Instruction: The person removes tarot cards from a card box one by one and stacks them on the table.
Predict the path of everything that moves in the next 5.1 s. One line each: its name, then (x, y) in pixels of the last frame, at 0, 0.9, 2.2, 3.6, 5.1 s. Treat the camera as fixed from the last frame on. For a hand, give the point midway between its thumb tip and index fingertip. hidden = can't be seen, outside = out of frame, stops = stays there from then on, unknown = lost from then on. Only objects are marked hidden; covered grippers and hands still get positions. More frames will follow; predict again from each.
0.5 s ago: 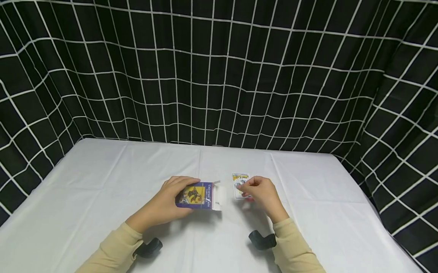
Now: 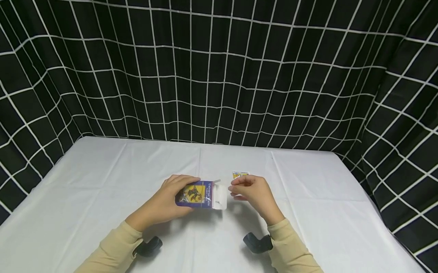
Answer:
tarot card with blue and yellow robed figure: hidden hidden (220, 196) (224, 194) (241, 182)
right hand: (239, 182) (228, 186) (232, 184) (247, 181) (264, 178)

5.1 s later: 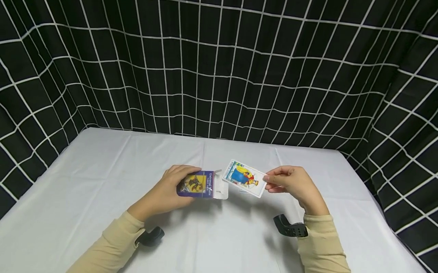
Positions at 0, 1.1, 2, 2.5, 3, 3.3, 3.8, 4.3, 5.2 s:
tarot card with blue and yellow robed figure: (245, 178) (254, 175) (249, 177) (248, 179) (247, 179) (248, 180) (243, 173) stops
right hand: (269, 175) (264, 180) (260, 183) (262, 186) (261, 189) (262, 189) (262, 189) (259, 182) (235, 180)

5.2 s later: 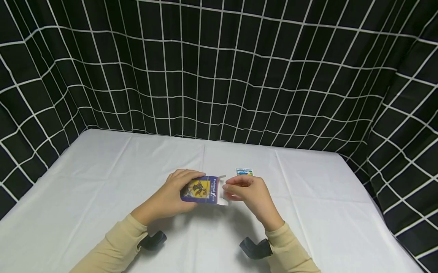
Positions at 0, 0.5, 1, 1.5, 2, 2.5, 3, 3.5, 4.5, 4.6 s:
right hand: (234, 181) (232, 183) (232, 185) (234, 181) (239, 178) (242, 177) (245, 177) (247, 177) (255, 177) (255, 178)

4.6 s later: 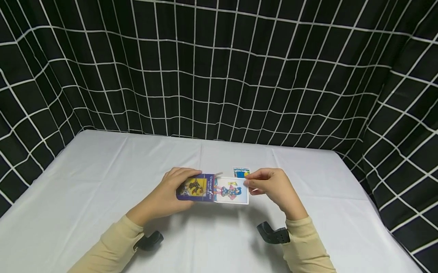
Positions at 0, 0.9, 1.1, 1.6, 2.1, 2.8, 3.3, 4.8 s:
tarot card with pink-caped figure: (230, 190) (234, 192) (233, 192) (244, 178) (248, 171) (247, 172) (246, 176) (246, 180)
right hand: (252, 177) (256, 180) (257, 182) (266, 178) (264, 178) (261, 181) (259, 183) (259, 190)

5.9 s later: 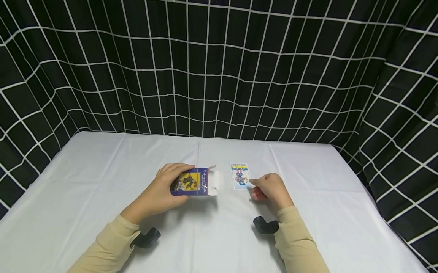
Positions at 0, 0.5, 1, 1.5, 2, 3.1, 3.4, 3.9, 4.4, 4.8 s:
purple tarot card box: (190, 182) (192, 184) (194, 186) (196, 188) (197, 189) (195, 187) stops
left hand: (204, 177) (205, 179) (207, 181) (209, 183) (210, 184) (208, 181) stops
right hand: (257, 180) (243, 173) (235, 178) (229, 179) (228, 181) (233, 176) (233, 176) (239, 175) (243, 174) (246, 173)

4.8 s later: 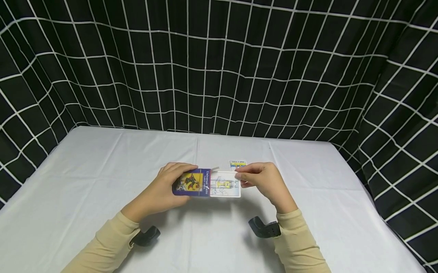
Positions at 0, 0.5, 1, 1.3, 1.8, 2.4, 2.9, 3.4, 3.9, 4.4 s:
pale tarot card with yellow figure and blue band: (224, 184) (228, 182) (232, 181) (234, 179) (236, 177) (238, 173) (238, 170) (239, 168) (241, 164) (243, 162)
right hand: (245, 171) (251, 170) (257, 168) (260, 167) (262, 165) (265, 164) (266, 164) (266, 164) (267, 163) (265, 167)

